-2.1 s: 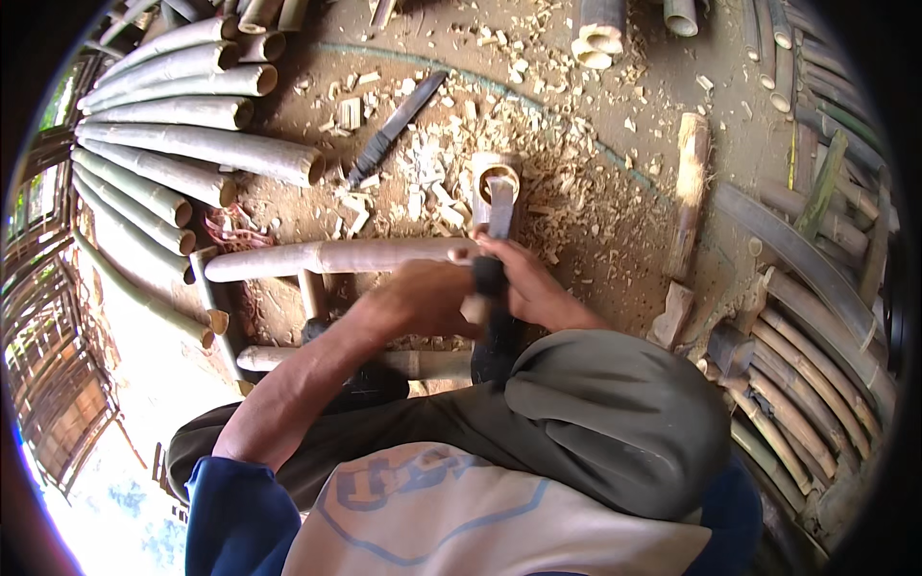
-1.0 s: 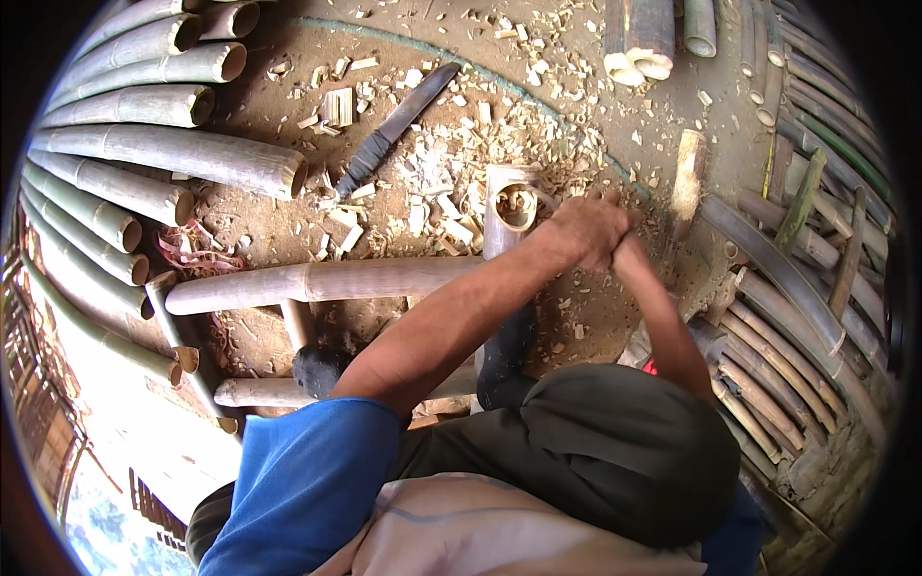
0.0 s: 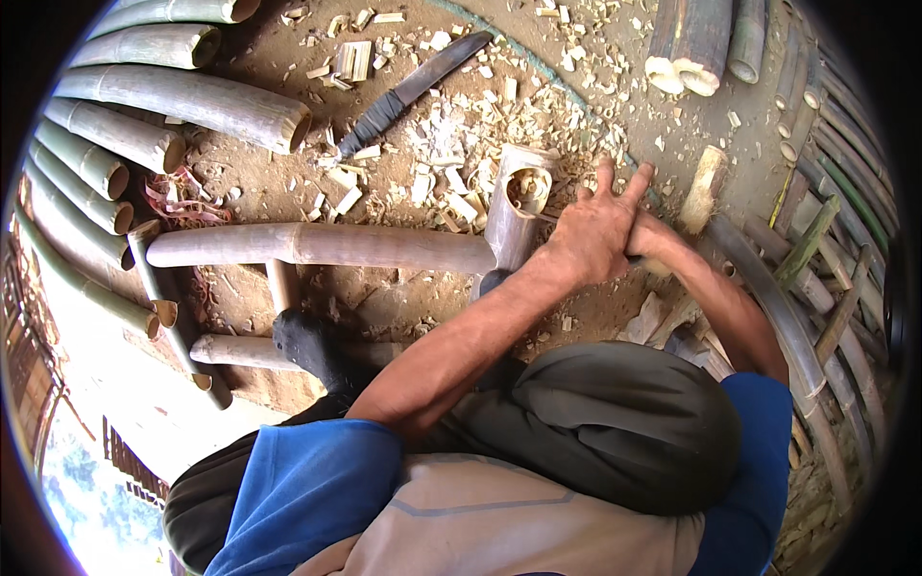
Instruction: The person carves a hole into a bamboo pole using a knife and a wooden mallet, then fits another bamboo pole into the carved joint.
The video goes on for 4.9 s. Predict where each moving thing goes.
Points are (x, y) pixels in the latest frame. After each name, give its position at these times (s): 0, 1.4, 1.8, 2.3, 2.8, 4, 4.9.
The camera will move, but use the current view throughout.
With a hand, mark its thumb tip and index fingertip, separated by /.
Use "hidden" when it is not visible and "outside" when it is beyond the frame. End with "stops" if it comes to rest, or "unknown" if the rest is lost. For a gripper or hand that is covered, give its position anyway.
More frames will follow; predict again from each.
curved knife with black-wrapped wooden handle: hidden (548, 244) (462, 225) (493, 290) (455, 208) (504, 181) (552, 250)
left hand: (607, 251)/(644, 165) (546, 282)/(548, 187) (408, 223)/(405, 222) (479, 334)/(456, 319) (403, 212)/(404, 196) (455, 176)/(453, 177) (541, 331)/(552, 304)
right hand: (581, 240)/(576, 214) (557, 224)/(514, 216) (501, 214)/(471, 215) (515, 242)/(500, 257) (504, 210)/(467, 218) (522, 176)/(494, 175) (542, 246)/(525, 246)

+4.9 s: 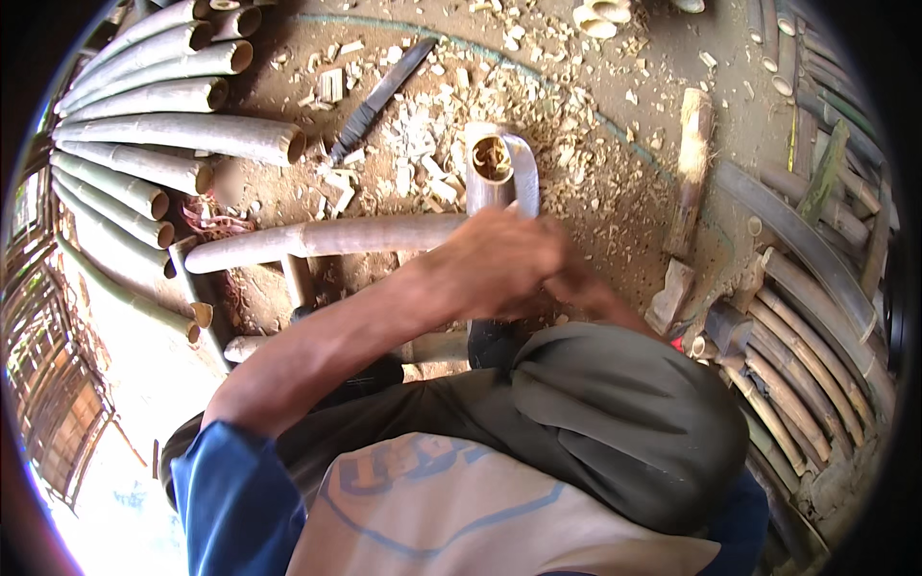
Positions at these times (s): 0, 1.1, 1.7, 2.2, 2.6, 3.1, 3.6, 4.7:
curved knife with black-wrapped wooden handle: (527, 213) hidden hidden (539, 237) (568, 224) (510, 218) (426, 193) (440, 188)
left hand: (527, 294)/(535, 265) (586, 188)/(624, 153) (577, 168)/(561, 83) (536, 253)/(590, 208) (570, 229)/(584, 172) (486, 262)/(480, 184) (391, 203)/(398, 190) (402, 206)/(397, 201)
right hand: (519, 212)/(506, 217) (576, 154)/(585, 150) (552, 142)/(543, 135) (524, 241)/(528, 212) (532, 192)/(551, 179) (507, 193)/(477, 202) (476, 183)/(444, 190) (461, 162)/(445, 171)

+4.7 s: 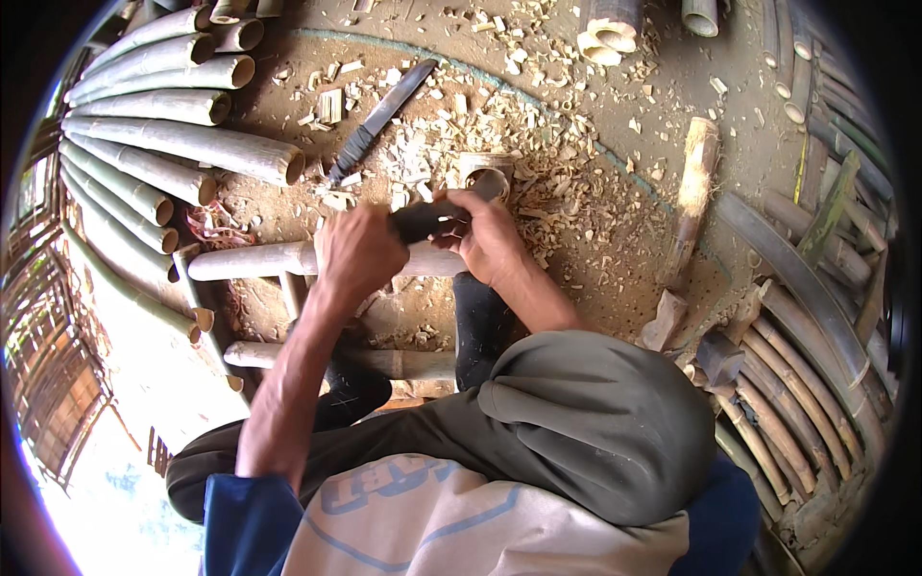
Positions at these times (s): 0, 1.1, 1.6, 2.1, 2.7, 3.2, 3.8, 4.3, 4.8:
curved knife with black-wrapped wooden handle: (429, 219) hidden (529, 197) (548, 262) (574, 254) (519, 255) (573, 225) stops
left hand: (391, 237)/(387, 231) (570, 211)/(621, 170) (579, 194)/(541, 107) (560, 269)/(582, 191) (563, 258)/(566, 157) (435, 147)/(415, 52) (226, 271)/(233, 229) (292, 238)/(292, 215) (368, 247)/(352, 221)
right hand: (451, 193)/(435, 202) (565, 191)/(562, 172) (559, 176)/(552, 167) (553, 255)/(558, 209) (529, 235)/(541, 206) (505, 239)/(513, 218) (481, 253)/(490, 243) (405, 288)/(420, 288) (422, 279)/(434, 273)

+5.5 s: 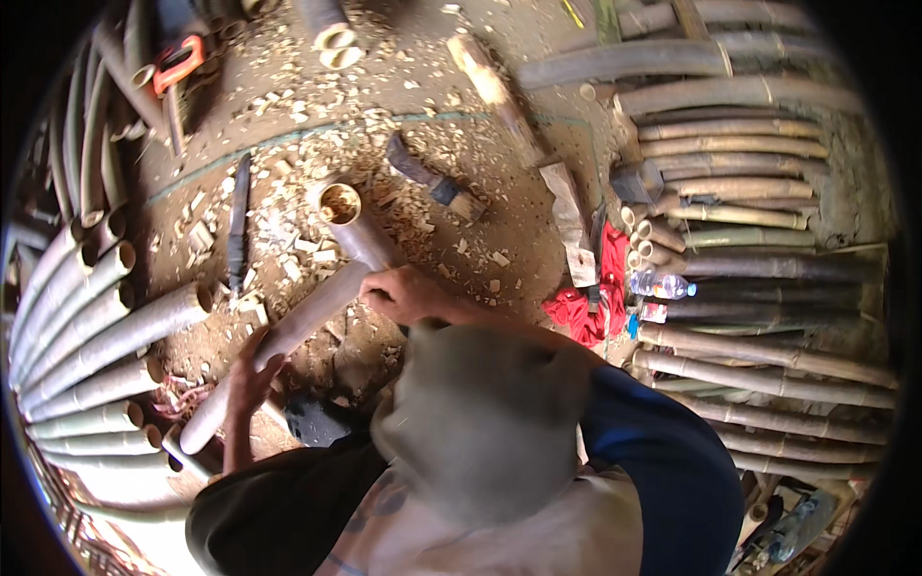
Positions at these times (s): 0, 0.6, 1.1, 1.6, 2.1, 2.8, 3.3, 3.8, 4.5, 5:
wooden club mallet with frayed head: (498, 98) (498, 98) (498, 98) (498, 98) (501, 96) (524, 161) (554, 175) (566, 169) (445, 161) (550, 142)
slim metal chisel: hidden hidden (569, 207) (582, 199) (349, 193) (415, 202) (414, 194) (395, 195) (377, 201) (370, 146)
flat wooden block: (569, 223) (569, 223) (547, 222) (527, 243) stops
left hand: (281, 358)/(264, 325) (310, 208)/(298, 165) (345, 212)/(332, 175) (392, 192)/(364, 159) (326, 154)/(337, 156) (452, 208)/(445, 194) (454, 193)/(440, 190) (433, 186)/(420, 185) (413, 183)/(408, 172) (421, 138)/(407, 152)
right hand: (374, 295)/(376, 295) (536, 258)/(545, 243) (537, 236)/(539, 236) (575, 210)/(578, 212) (487, 115)/(508, 95) (531, 176)/(531, 152) (552, 202)/(562, 164) (554, 198)/(575, 161) (456, 225)/(478, 143) (540, 162)/(568, 120)

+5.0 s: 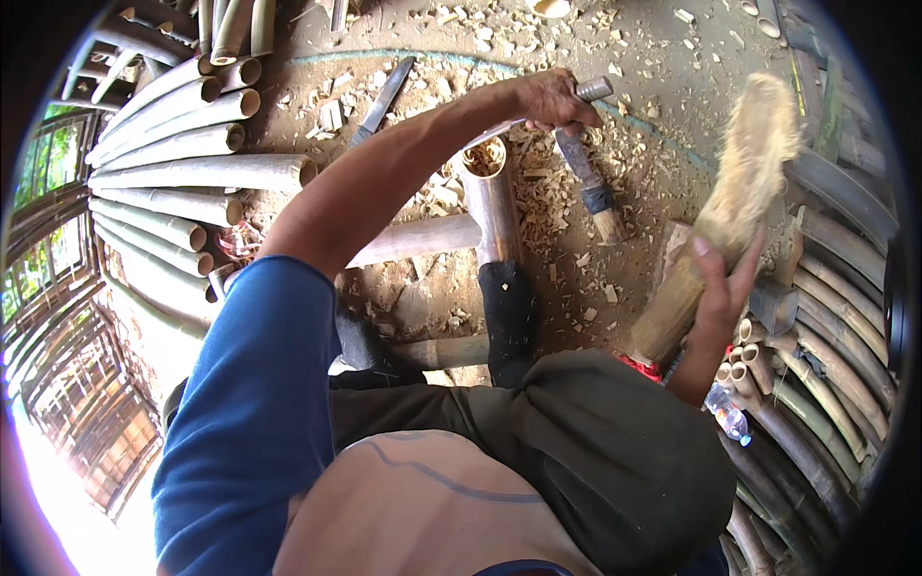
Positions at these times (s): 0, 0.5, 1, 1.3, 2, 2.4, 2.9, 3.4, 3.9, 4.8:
wooden club mallet with frayed head: (728, 223) (674, 94) (598, 114) (574, 88) (293, 182) (255, 206) (354, 183) (233, 174) (367, 106) (202, 228)
slim metal chisel: (545, 109) (507, 100) (524, 142) (521, 138) (416, 136) (418, 144) (429, 137) (441, 129) (428, 143) (420, 137)
left hand: (601, 129)/(581, 135) (568, 112)/(569, 114) (542, 126)/(550, 129) (539, 126)/(544, 114) (371, 105)/(389, 107) (366, 118)/(389, 112) (388, 137)/(412, 105) (468, 108)/(470, 103) (404, 110)/(415, 113) (423, 114)/(438, 103)
right hand: (706, 237)/(756, 210) (673, 120)/(720, 30) (609, 171)/(630, 62) (626, 187)/(604, 21) (363, 151)/(188, 41) (360, 171)/(194, 104) (441, 149)/(343, 139) (409, 167)/(266, 90) (465, 156)/(370, 36) (337, 189)/(212, 174)

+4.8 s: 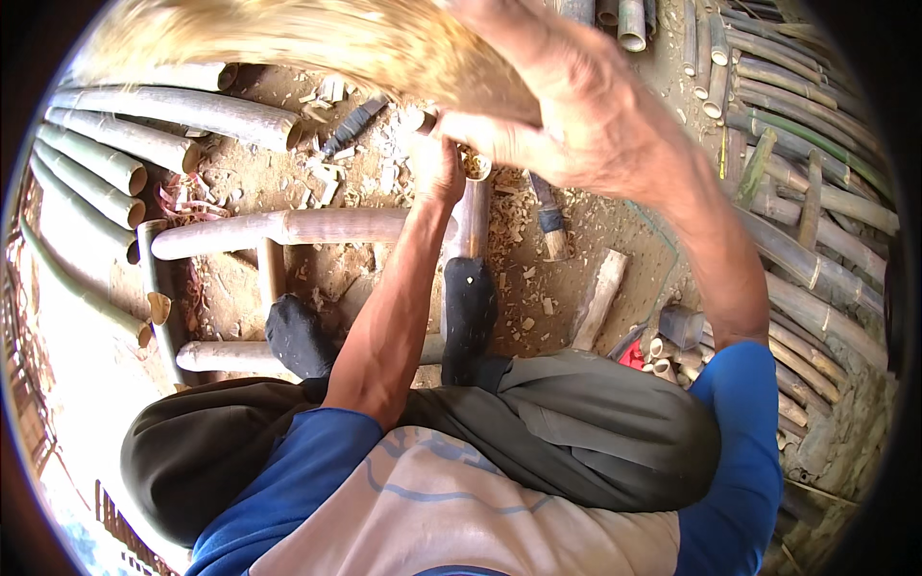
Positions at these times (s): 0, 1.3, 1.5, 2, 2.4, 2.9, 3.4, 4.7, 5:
wooden club mallet with frayed head: (403, 50) (633, 167) (625, 156) (444, 63) (466, 51) (592, 90) (571, 97) (415, 82) (459, 76)
slim metal chisel: (429, 128) (442, 153) (436, 154) (439, 135) (443, 130) (510, 135) (430, 122) (436, 139) (461, 132)
left hand: (445, 108)/(452, 105) (452, 124)/(465, 127) (446, 123)/(459, 127) (456, 120)/(463, 123) (487, 131)/(485, 125) (538, 143)/(542, 144) (421, 78)/(424, 86) (439, 117)/(445, 121) (502, 123)/(496, 132)
right hand: (456, 115)/(393, 27) (620, 174)/(645, 132) (613, 173)/(642, 111) (517, 127)/(468, 35) (545, 139)/(511, 28) (564, 154)/(563, 79) (573, 157)/(591, 55) (489, 136)/(436, 66) (530, 148)/(492, 54)

